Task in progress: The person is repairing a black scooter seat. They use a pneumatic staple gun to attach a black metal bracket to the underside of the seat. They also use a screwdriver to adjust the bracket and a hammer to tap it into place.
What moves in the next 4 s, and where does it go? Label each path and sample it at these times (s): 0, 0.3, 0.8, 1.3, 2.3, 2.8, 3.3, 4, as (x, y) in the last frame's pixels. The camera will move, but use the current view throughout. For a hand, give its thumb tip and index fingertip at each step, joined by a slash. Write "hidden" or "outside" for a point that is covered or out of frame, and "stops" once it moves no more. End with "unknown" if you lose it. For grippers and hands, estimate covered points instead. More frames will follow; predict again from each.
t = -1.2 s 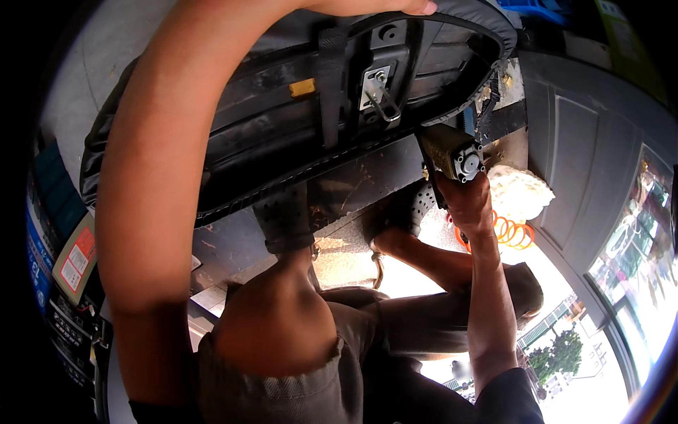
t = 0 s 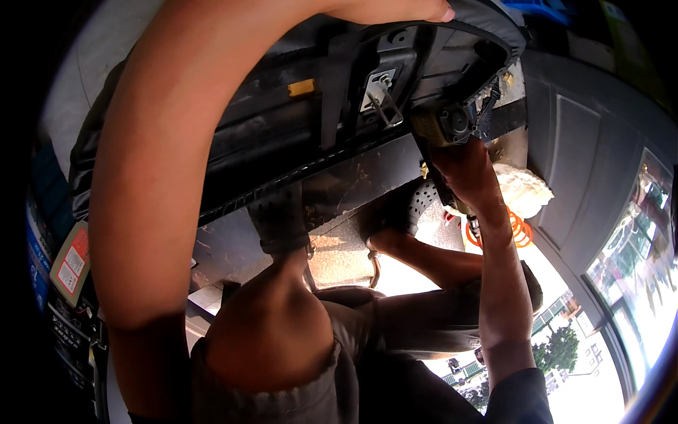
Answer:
black scooter seat: (297, 104) (295, 106) (291, 110) (302, 108) (309, 111) (307, 106) stops
pneumatic staple gun: (445, 132) (440, 127) (463, 155) (447, 141) (433, 121) (459, 144) (455, 133) (456, 124)
right hand: (434, 147)/(437, 149) (437, 144)/(441, 151) (453, 171)/(453, 156) (436, 160)/(439, 143) (424, 142)/(431, 140) (451, 158)/(449, 143) (445, 144)/(446, 125) (446, 145)/(445, 133)

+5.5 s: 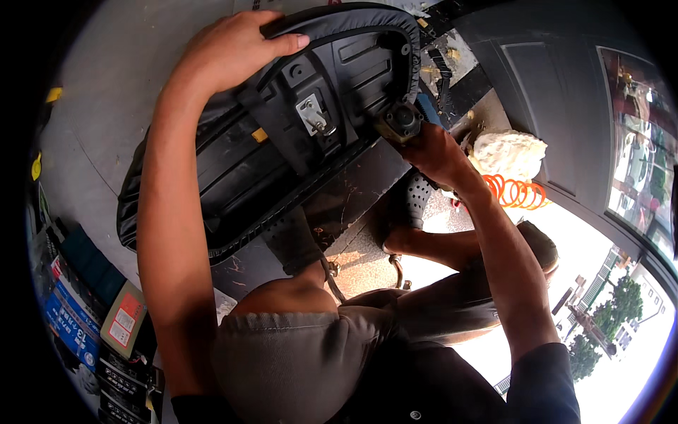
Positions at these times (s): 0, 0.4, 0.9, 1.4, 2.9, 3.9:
black scooter seat: (270, 132) (276, 109) (278, 100) (259, 109) (261, 127) (264, 138)
pneumatic staple gun: (403, 125) (442, 108) (461, 87) (401, 91) (405, 109) (422, 132)
left hand: (298, 37)/(274, 29) (251, 32)/(231, 28) (371, 100)/(355, 94) (374, 95)/(368, 101) (294, 37)/(262, 15) (301, 42)/(273, 15)
right hand: (408, 151)/(407, 139) (442, 132)/(453, 101) (457, 107)/(464, 101) (409, 113)/(415, 93) (410, 128)/(414, 114) (422, 147)/(423, 133)

